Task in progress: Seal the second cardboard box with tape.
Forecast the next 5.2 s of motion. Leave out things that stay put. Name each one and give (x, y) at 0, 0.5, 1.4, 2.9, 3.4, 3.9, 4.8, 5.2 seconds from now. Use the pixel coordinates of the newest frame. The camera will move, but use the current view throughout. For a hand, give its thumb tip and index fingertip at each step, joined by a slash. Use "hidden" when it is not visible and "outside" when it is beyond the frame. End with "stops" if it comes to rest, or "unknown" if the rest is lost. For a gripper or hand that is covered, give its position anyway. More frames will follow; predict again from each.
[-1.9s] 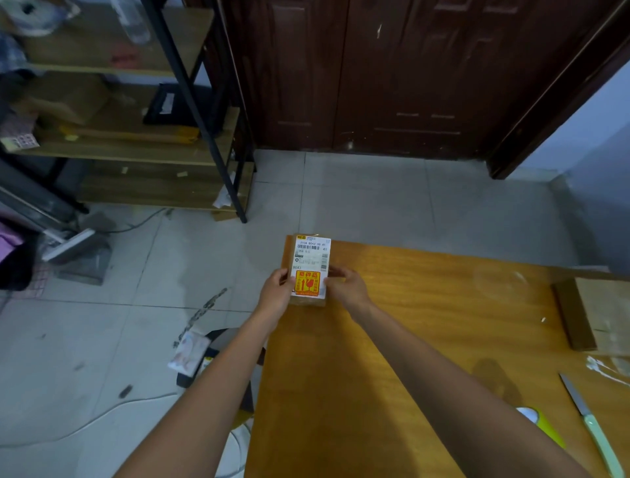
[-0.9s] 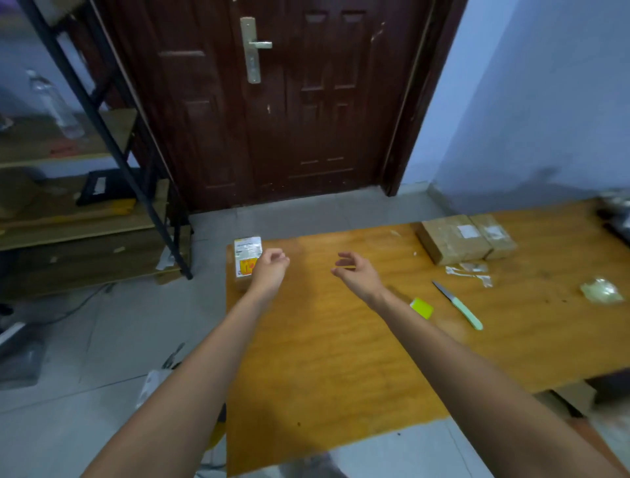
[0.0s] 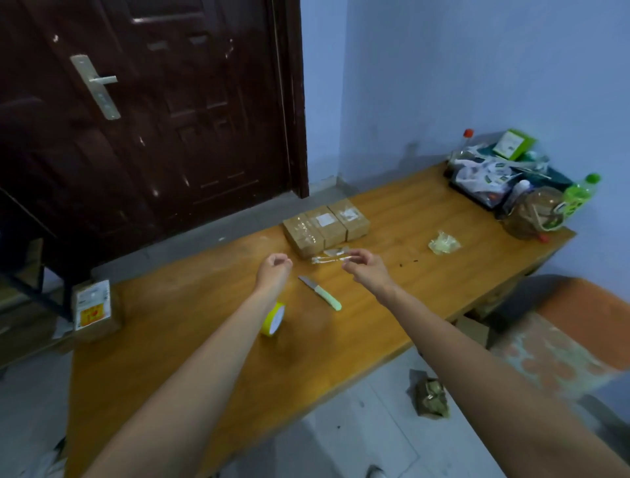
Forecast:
brown cardboard box with handwritten number: (303, 236) (303, 236) (303, 236) (298, 224) (285, 251) (292, 278) (285, 290) (285, 290)
knife with pale green handle: (321, 293) (321, 293) (321, 293) (321, 293) (321, 293) (321, 293) (326, 283) (355, 254)
left hand: (293, 261)/(292, 259) (300, 253)/(298, 251) (290, 240)/(287, 241) (292, 237)/(287, 235) (256, 274)/(253, 275) (270, 312)/(267, 317) (270, 313)/(265, 319) (271, 304)/(267, 318)
right hand: (344, 262)/(345, 255) (354, 244)/(353, 239) (315, 228)/(316, 223) (301, 221)/(301, 219) (291, 248)/(296, 242) (296, 273)/(300, 265) (334, 292)/(340, 288) (343, 275)/(352, 260)

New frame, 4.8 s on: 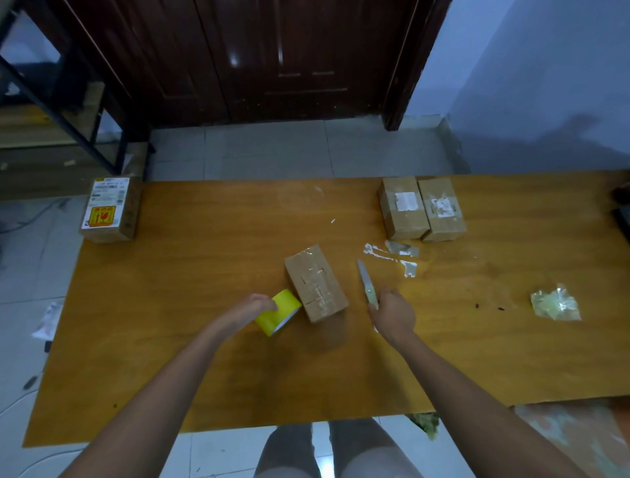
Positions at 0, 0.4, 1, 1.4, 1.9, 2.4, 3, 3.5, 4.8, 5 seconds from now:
yellow roll of clear packing tape: (279, 311) (278, 312) (278, 312) (274, 316) (277, 312) (282, 311) (341, 280) (384, 285) (373, 269) (370, 268)
knife with pale green handle: (370, 294) (427, 283) (422, 290) stops
left hand: (286, 306)/(279, 307) (291, 298)/(283, 304) (281, 306)/(281, 310) (280, 312)/(276, 309) (260, 332)/(267, 308) (254, 312)/(261, 312) (281, 309)/(278, 304) (317, 299)/(318, 294) (288, 278)/(281, 274) (286, 278)/(279, 272)
right hand: (375, 303)/(385, 300) (395, 291)/(417, 275) (305, 314)/(318, 269) (288, 318)/(279, 297) (287, 324)/(283, 307) (292, 320)/(288, 304) (358, 291)/(352, 270) (404, 297)/(401, 284) (395, 273)/(391, 255) (393, 271)/(389, 256)

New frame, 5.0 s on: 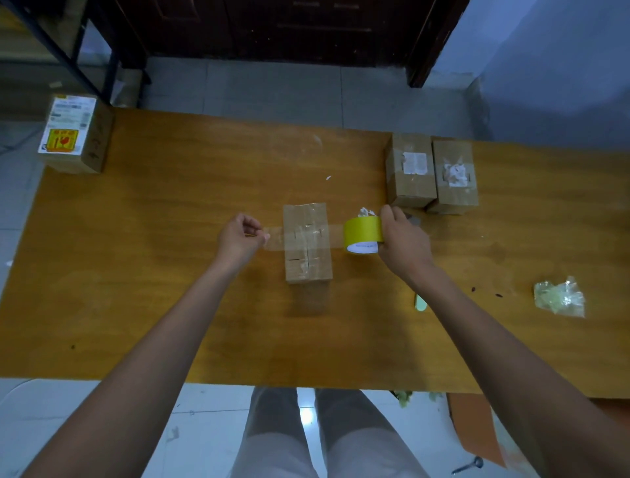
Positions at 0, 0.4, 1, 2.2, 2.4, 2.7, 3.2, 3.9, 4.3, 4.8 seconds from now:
brown cardboard box with handwritten number: (307, 242) (307, 242) (308, 241) (271, 213) (263, 210) (249, 213) (248, 233) (257, 243) (264, 246) (263, 246)
yellow roll of clear packing tape: (363, 235) (361, 238) (355, 240) (378, 232) (373, 222) (371, 211) (363, 242) (364, 254) (374, 256) (392, 258)
left hand: (267, 234)/(259, 227) (271, 237)/(266, 233) (326, 252)/(288, 233) (280, 223)/(248, 202) (268, 223)/(244, 198) (260, 226)/(226, 201) (275, 254)/(230, 221) (254, 208)/(244, 196) (270, 220)/(265, 220) (271, 221)/(264, 219)
right hand: (387, 241)/(386, 224) (384, 242)/(382, 220) (379, 247)/(378, 222) (410, 231)/(411, 214) (405, 228)/(405, 205) (407, 223)/(408, 195) (391, 256)/(386, 229) (390, 267)/(388, 245) (400, 270)/(399, 248) (414, 275)/(409, 243)

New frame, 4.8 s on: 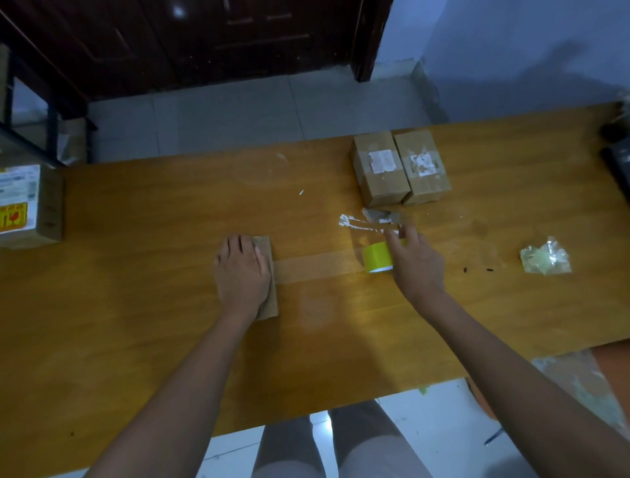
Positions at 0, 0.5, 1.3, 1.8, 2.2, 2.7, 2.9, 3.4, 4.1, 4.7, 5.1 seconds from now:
brown cardboard box with handwritten number: (251, 279) (251, 279) (250, 280) (250, 280) (251, 280) (249, 280) (245, 280) (244, 280) (234, 280) (234, 273) (234, 279)
yellow roll of clear packing tape: (381, 257) (361, 257) stops
knife with pale green handle: (421, 284) (416, 268) (302, 294) (286, 296) (286, 300) (283, 300) (288, 302) (311, 307) stops
left hand: (253, 251)/(246, 250) (252, 251)/(245, 249) (250, 252)/(243, 249) (251, 252)/(243, 249) (252, 250)/(244, 247) (249, 252)/(242, 250) (245, 249)/(240, 246) (230, 249)/(228, 241) (224, 248)/(221, 240) (221, 264)/(219, 264) (204, 274)/(216, 281)
right hand: (407, 271)/(394, 241) (415, 287)/(432, 276) (304, 299)/(305, 306) (285, 308)/(292, 308) (283, 310)/(293, 306) (281, 313)/(290, 314) (287, 315)/(294, 317) (292, 296)/(310, 281) (227, 298)/(265, 262) (238, 296)/(255, 251) (232, 302)/(269, 262)

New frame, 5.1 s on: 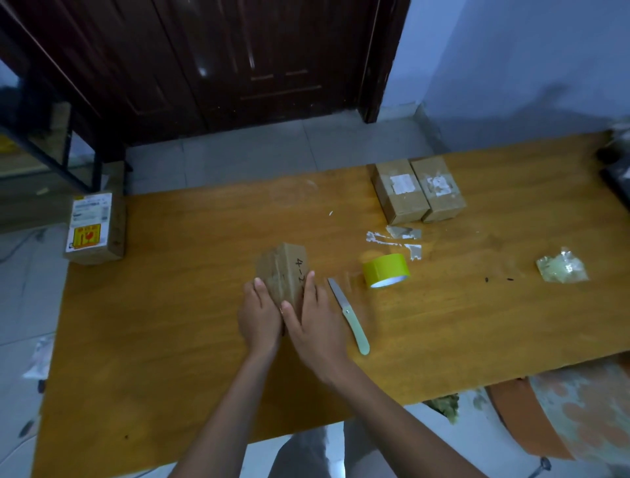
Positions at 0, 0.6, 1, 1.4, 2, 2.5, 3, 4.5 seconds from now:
yellow roll of clear packing tape: (386, 270) (384, 270) (382, 271) (381, 272) (381, 272) (382, 279) (380, 267) (336, 269)
knife with pale green handle: (349, 315) (349, 315) (348, 314) (333, 273) (332, 230) stops
left hand: (255, 279)/(262, 288) (253, 285)/(251, 288) (371, 338)/(343, 333) (341, 291)/(335, 299) (339, 239)/(327, 252) (330, 276)/(345, 260) (334, 284)/(344, 278) (257, 304)/(252, 297)
right hand: (285, 300)/(313, 267) (380, 270)/(394, 249) (375, 269)/(390, 266) (376, 268)/(388, 264) (378, 265)/(387, 265) (367, 276)/(393, 273) (367, 261)/(393, 261) (328, 260)/(348, 267)

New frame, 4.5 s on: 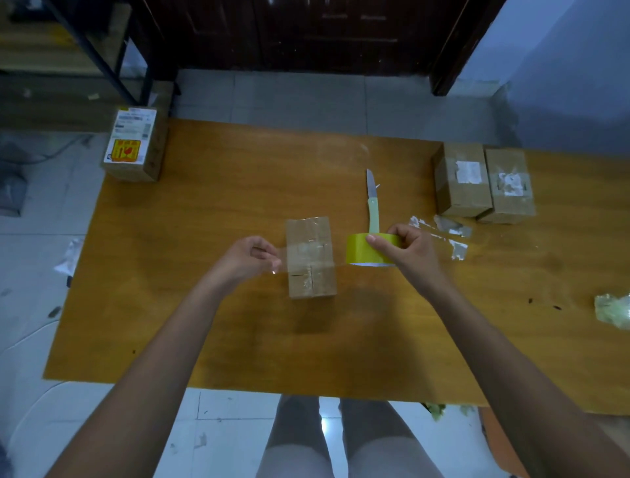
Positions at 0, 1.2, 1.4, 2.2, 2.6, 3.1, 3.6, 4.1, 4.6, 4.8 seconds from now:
brown cardboard box with handwritten number: (311, 257) (311, 257) (311, 257) (314, 257) (316, 255) (324, 256) (320, 257) (313, 265) stops
yellow roll of clear packing tape: (372, 249) (373, 261) (375, 261) (378, 262) (382, 267) (387, 273) (427, 278) (417, 279) (406, 279) (406, 279)
knife with pale green handle: (373, 203) (373, 203) (373, 203) (373, 203) (373, 203) (373, 203) (373, 203) (373, 203) (373, 204) (394, 199)
left hand: (280, 263)/(277, 255) (284, 273)/(279, 259) (283, 273)/(279, 260) (329, 278)/(290, 256) (341, 287)/(294, 252) (343, 226)/(329, 214) (335, 232)/(326, 223) (328, 239)/(315, 233) stops
right hand: (368, 238)/(387, 251) (370, 253)/(383, 261) (370, 252)/(385, 261) (370, 249)/(385, 261) (367, 277)/(388, 257) (380, 284)/(393, 269) (447, 287)/(431, 264) (411, 301)/(407, 234) (378, 218)/(380, 218) (388, 232)/(390, 236)

